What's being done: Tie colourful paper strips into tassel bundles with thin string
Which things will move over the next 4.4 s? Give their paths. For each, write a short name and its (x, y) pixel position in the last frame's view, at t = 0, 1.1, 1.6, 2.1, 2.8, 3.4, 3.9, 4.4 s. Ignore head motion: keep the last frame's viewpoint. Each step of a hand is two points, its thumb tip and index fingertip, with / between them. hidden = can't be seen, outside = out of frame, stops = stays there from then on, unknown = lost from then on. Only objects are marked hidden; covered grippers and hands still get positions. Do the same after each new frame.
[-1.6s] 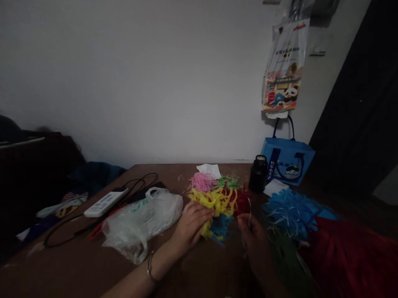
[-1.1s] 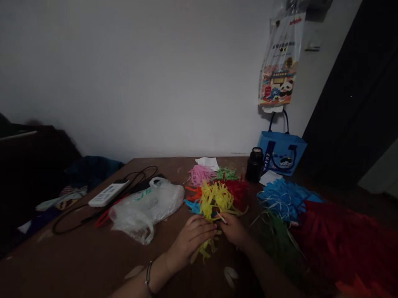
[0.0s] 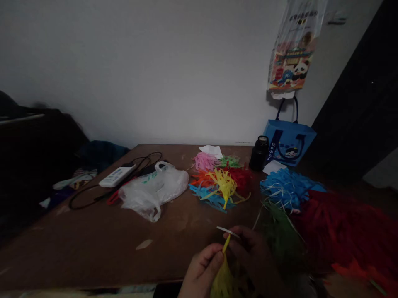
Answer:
yellow paper strip bundle: (223, 278) (223, 277) (213, 273) (211, 273) (214, 273) (219, 271) (273, 217) (273, 217)
thin white string: (228, 232) (222, 236) (239, 226) (232, 234) (221, 247) (222, 243) (228, 214) hidden
left hand: (223, 252)/(229, 259) (225, 259)/(227, 262) (214, 244)/(218, 246) (213, 246)/(217, 247) (215, 249)/(219, 250) (218, 245)/(221, 246) (211, 212)/(214, 216) unknown
right hand: (227, 241)/(223, 240) (226, 249)/(224, 250) (240, 241)/(231, 245) (225, 249)/(220, 243) (225, 252)/(224, 264) (222, 245)/(222, 251) (245, 215)/(240, 197) (229, 203)/(228, 214)

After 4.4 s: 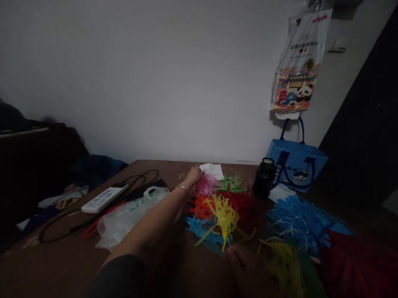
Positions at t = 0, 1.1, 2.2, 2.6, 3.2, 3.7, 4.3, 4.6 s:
thin white string: hidden (233, 290) outside outside outside outside outside outside
right hand: (230, 248)/(228, 264) outside outside outside outside outside outside outside

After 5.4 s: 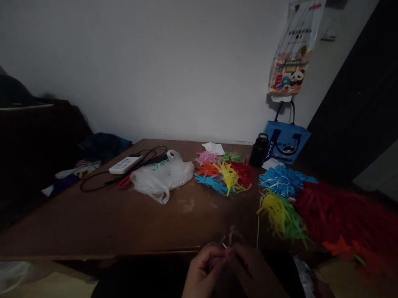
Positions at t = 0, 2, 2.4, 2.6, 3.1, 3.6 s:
pink paper strip bundle: (226, 270) (254, 190) stops
red paper strip bundle: (242, 174) (241, 172) (240, 196) (238, 208) (207, 213) (221, 229)
thin white string: (225, 246) hidden (258, 173) (240, 182) (226, 202) (222, 196)
left hand: (228, 258)/(228, 260) (240, 161)/(241, 162) (229, 205)/(243, 207) (225, 216)/(239, 216) (201, 188)/(200, 186) (216, 205)/(221, 212)

